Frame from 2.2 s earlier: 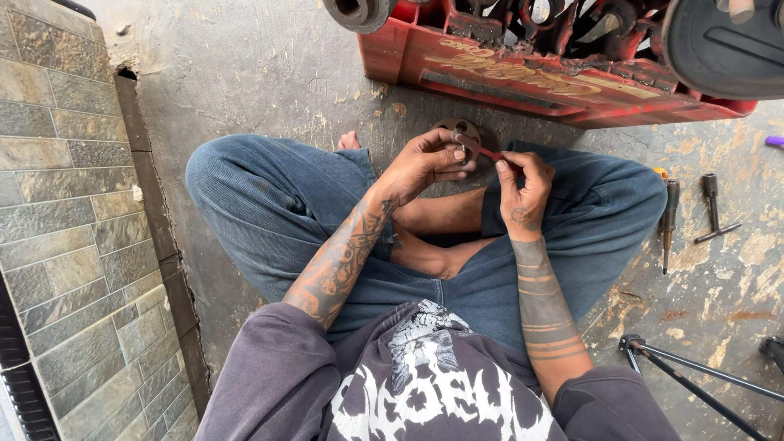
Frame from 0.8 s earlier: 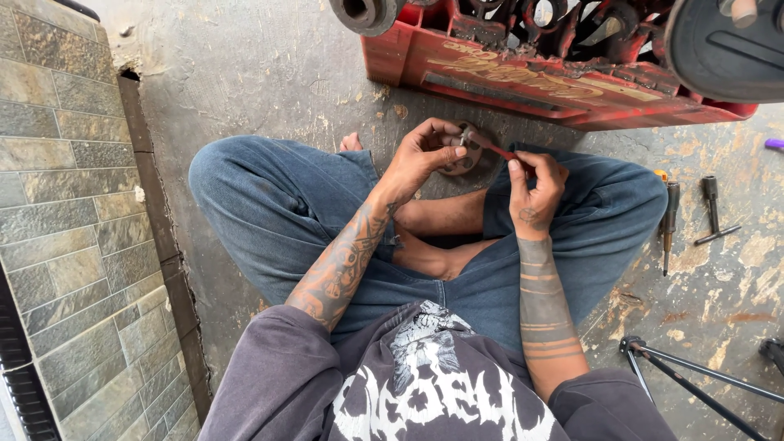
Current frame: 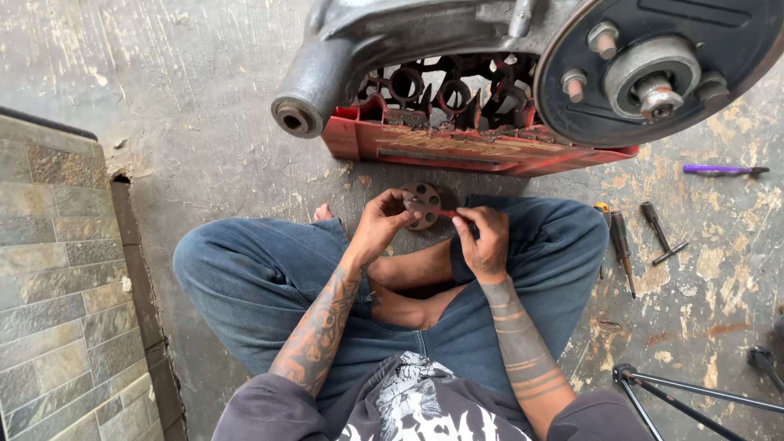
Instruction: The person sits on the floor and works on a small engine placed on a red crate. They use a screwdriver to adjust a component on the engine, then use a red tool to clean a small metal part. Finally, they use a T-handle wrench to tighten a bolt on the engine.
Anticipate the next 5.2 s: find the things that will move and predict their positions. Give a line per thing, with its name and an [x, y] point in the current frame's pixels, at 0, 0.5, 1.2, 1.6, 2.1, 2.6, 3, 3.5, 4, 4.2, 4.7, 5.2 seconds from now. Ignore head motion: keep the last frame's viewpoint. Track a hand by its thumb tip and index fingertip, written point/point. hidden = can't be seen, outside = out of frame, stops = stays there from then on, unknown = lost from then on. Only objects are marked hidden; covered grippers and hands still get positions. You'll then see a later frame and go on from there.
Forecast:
red-handled small brush: [441, 212] [445, 211] [449, 207] [451, 208] [457, 209] [460, 207] [453, 209] [450, 211] [450, 212] [447, 214] [446, 214] [451, 210]
left hand: [421, 213]/[414, 199] [422, 212]/[413, 198] [419, 206]/[413, 188] [415, 203]/[407, 184] [414, 203]/[406, 183] [415, 205]/[407, 183] [413, 201]/[405, 182] stops

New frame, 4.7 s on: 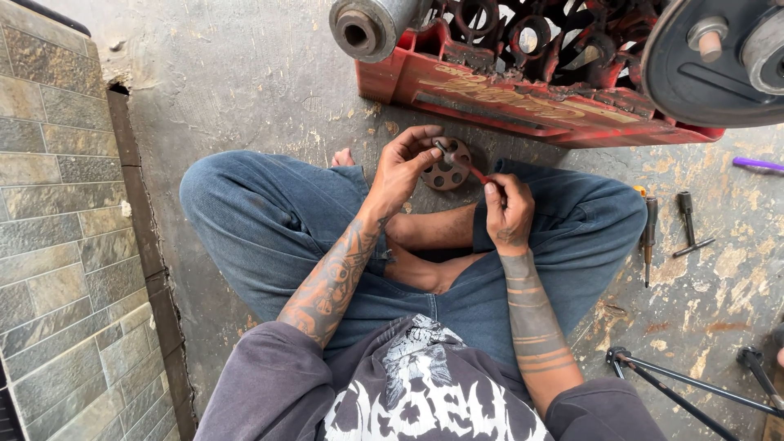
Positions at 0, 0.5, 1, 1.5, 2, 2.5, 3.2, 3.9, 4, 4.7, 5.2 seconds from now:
red-handled small brush: [475, 173] [481, 169] [479, 171] [482, 173] [483, 170] [476, 173] [492, 163] [475, 176] [486, 170] stops

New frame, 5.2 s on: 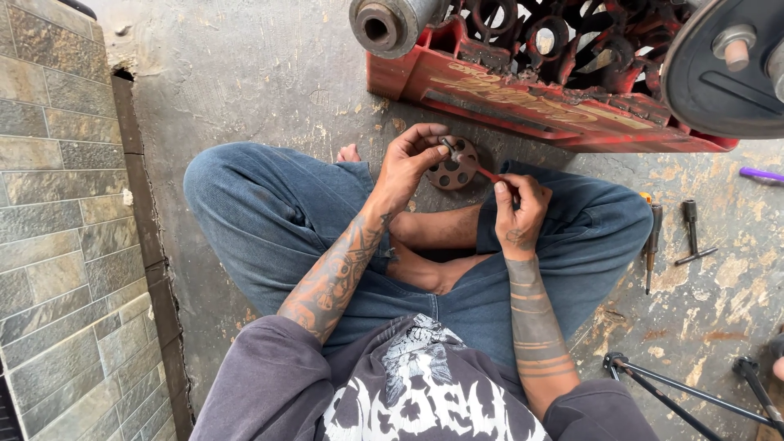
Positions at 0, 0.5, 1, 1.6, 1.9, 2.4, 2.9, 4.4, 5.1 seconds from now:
red-handled small brush: [488, 174] [489, 172] [504, 161] stops
small metal bolt: [448, 146] [447, 146] [446, 143] [454, 152] [458, 150] [455, 156] [456, 160] [457, 165] [458, 152]
left hand: [444, 149]/[442, 128] [444, 148]/[442, 128] [441, 146]/[440, 127] [442, 148]/[449, 137] [443, 151]/[447, 142] [444, 156]/[447, 147] [444, 158]/[448, 148] [450, 167]/[450, 148] [451, 164]/[448, 142]
right hand: [499, 180]/[499, 176] [500, 181]/[501, 178] [514, 177]/[512, 174] stops

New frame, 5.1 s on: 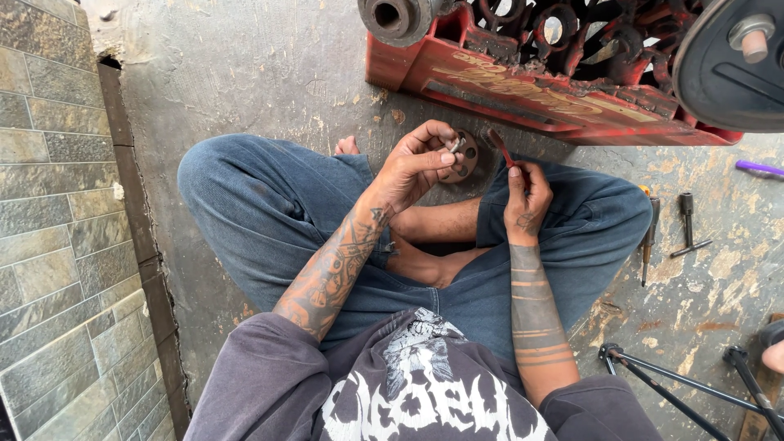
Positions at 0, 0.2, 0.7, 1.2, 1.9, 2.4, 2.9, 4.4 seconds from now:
red-handled small brush: [506, 154] [506, 155] [506, 155] [506, 155] [525, 154] [510, 158] stops
left hand: [449, 158]/[447, 135] [450, 156]/[454, 130] [449, 155]/[458, 132] [449, 153]/[462, 131] [457, 150]/[474, 139] [459, 152]/[474, 140] [459, 154]/[470, 145] [460, 157]/[469, 147]
right hand: [514, 169]/[511, 166] [514, 168]/[511, 166] [514, 168]/[510, 166] [514, 168]/[510, 165] [526, 172]/[505, 171] [518, 173]/[497, 176] [512, 181]/[500, 177] [510, 176]/[508, 172]

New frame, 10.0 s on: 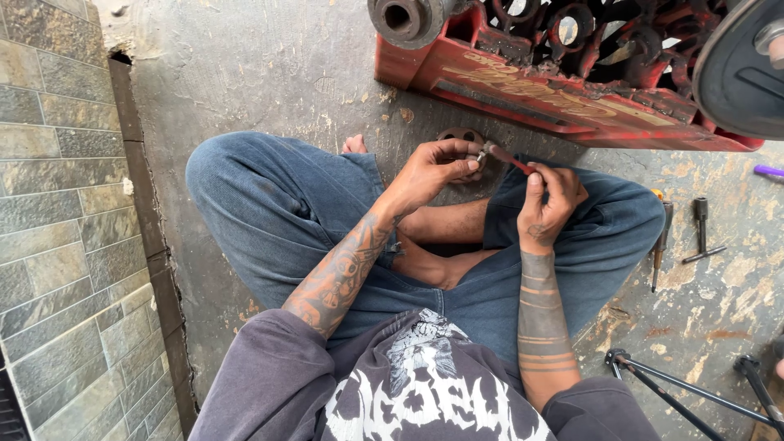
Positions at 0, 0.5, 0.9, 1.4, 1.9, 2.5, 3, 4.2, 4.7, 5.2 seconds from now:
red-handled small brush: [517, 163] [508, 170] [514, 169] [507, 174] [517, 168] [510, 171] [515, 167] [503, 174] [511, 167] [515, 168]

